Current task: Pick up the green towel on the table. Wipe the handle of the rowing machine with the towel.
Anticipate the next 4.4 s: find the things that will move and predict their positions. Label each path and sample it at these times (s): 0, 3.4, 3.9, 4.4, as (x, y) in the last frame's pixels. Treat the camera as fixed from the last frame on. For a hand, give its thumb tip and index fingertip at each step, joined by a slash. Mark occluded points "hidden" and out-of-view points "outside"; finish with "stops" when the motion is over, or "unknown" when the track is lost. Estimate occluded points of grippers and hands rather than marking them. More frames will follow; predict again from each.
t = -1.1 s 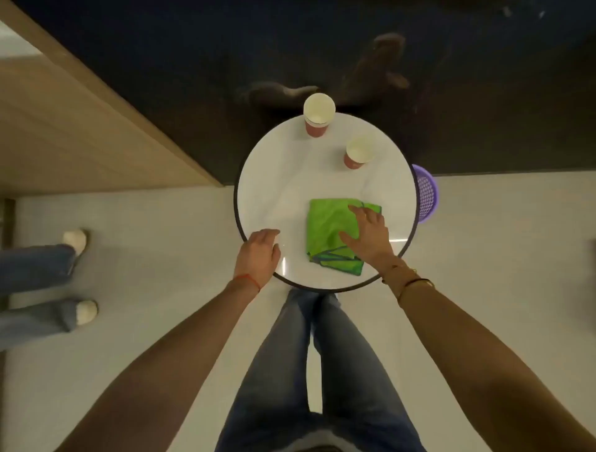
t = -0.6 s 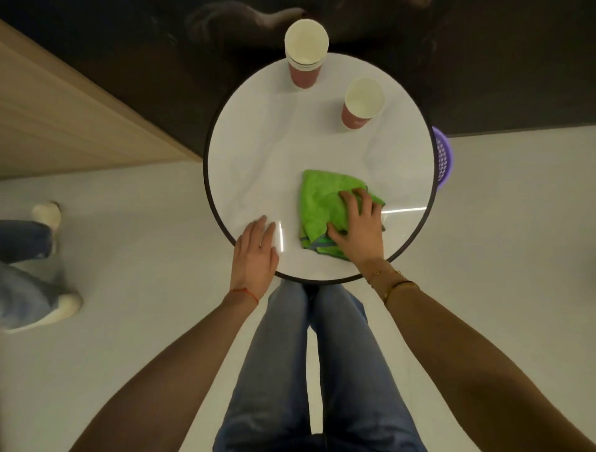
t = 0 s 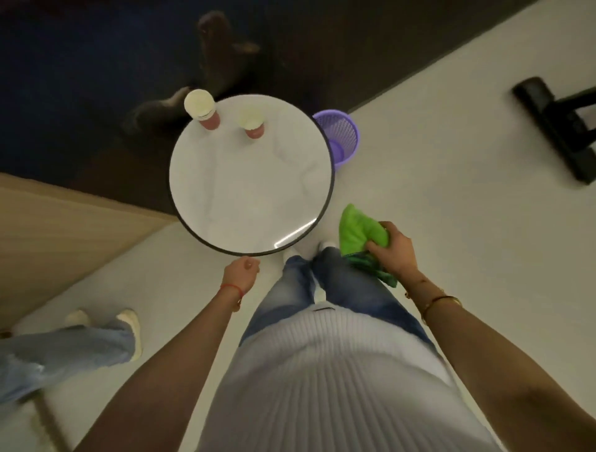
green towel: (363, 241) outside outside outside
left hand: (255, 262)/(260, 269) outside unknown
right hand: (367, 245)/(376, 229) outside outside outside

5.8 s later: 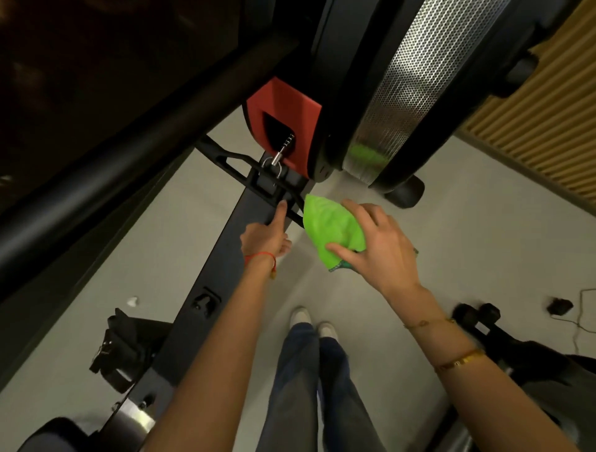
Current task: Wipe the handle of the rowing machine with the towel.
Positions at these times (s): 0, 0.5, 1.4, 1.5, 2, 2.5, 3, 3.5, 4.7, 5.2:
green towel: (335, 231) (355, 252) (354, 218) (350, 215) (337, 213) (341, 214) (335, 211) (340, 217) (339, 215) (322, 211)
left hand: (283, 200)/(288, 237) (286, 198)/(288, 224) (303, 197)/(293, 188) (304, 195)/(286, 176) (308, 186)/(283, 172) (303, 180)/(282, 172) (291, 173)/(282, 170) stops
right hand: (329, 245)/(346, 202) (338, 259)/(359, 234) (337, 228)/(366, 193) (331, 226)/(360, 190) (318, 222)/(342, 193) (324, 221)/(348, 199) (316, 215)/(337, 194) (324, 225)/(342, 202) (322, 228)/(341, 201) (306, 231)/(324, 193)

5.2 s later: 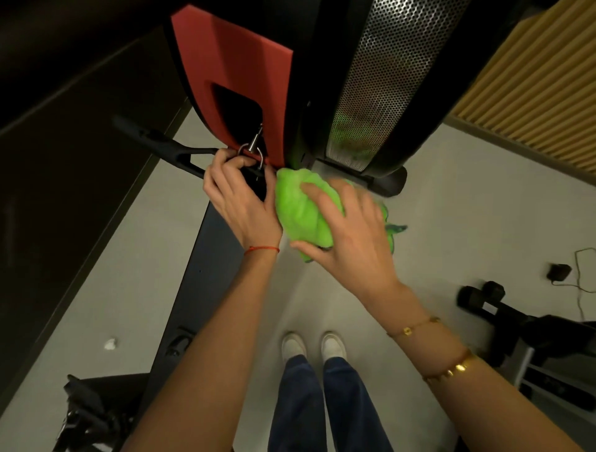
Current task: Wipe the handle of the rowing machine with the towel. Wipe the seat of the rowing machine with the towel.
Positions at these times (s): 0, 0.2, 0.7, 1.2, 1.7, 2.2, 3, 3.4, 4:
green towel: (312, 209) (324, 211) (326, 219) (372, 240) (372, 242) (378, 247) (440, 307) outside outside
left hand: (266, 166)/(252, 165) (267, 168)/(252, 165) (267, 168)/(253, 165) (267, 167)/(254, 164) (269, 167)/(254, 164) (268, 168)/(254, 164) (271, 186)/(251, 170) (295, 424)/(300, 409) outside
right hand: (296, 237)/(311, 186) (319, 245)/(330, 190) (295, 236)/(327, 192) (353, 250)/(369, 204) (352, 251)/(369, 210) (355, 252)/(374, 214) (418, 286)/(445, 257) outside/(494, 420) outside

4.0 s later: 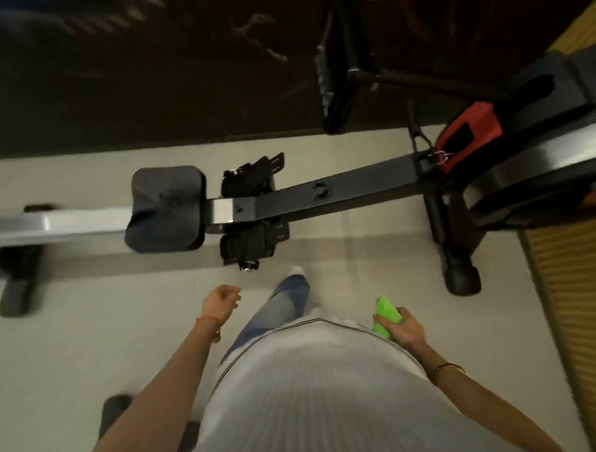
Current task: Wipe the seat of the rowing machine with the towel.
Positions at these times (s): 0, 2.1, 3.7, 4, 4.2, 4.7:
green towel: (386, 316) outside outside outside outside outside
left hand: (235, 294)/(238, 295) outside outside outside outside outside
right hand: (373, 318)/(385, 317) outside outside unknown

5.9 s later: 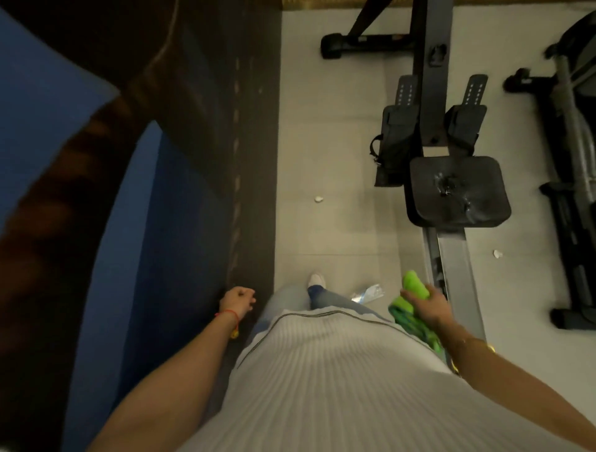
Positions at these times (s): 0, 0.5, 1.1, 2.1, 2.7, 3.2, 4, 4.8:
green towel: (413, 308) (397, 204) (429, 107) outside outside outside outside outside
left hand: (250, 293)/(254, 295) (282, 158)/(285, 165) (292, 85)/(296, 91) outside outside outside outside outside
right hand: (400, 294)/(413, 296) (391, 184)/(404, 189) (418, 88)/(431, 103) outside outside outside outside outside

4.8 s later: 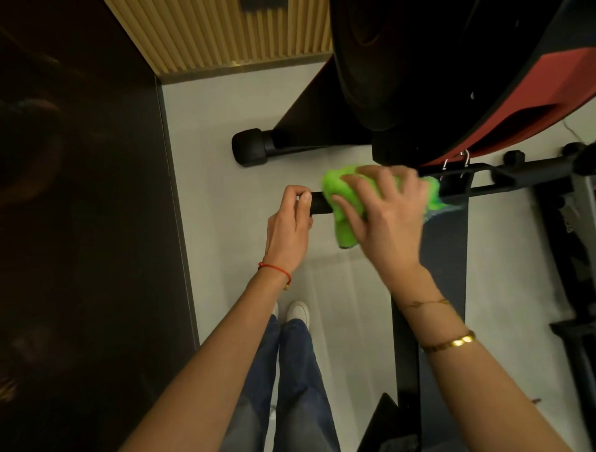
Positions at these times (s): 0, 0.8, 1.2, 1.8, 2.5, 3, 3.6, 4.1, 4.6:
green towel: (363, 199) (351, 205) (344, 207) (350, 202) (358, 195) (416, 309) outside outside outside
left hand: (304, 193)/(309, 198) (305, 201)/(312, 202) (304, 201)/(310, 200) (303, 196)/(309, 198) (300, 188)/(309, 190) (295, 209)/(289, 196) (210, 330)/(213, 333) (237, 381)/(231, 370) outside
right hand: (339, 188)/(354, 176) (333, 208)/(347, 183) (328, 207)/(341, 180) (327, 206)/(340, 176) (345, 200)/(353, 174) (411, 292)/(438, 266) outside outside outside

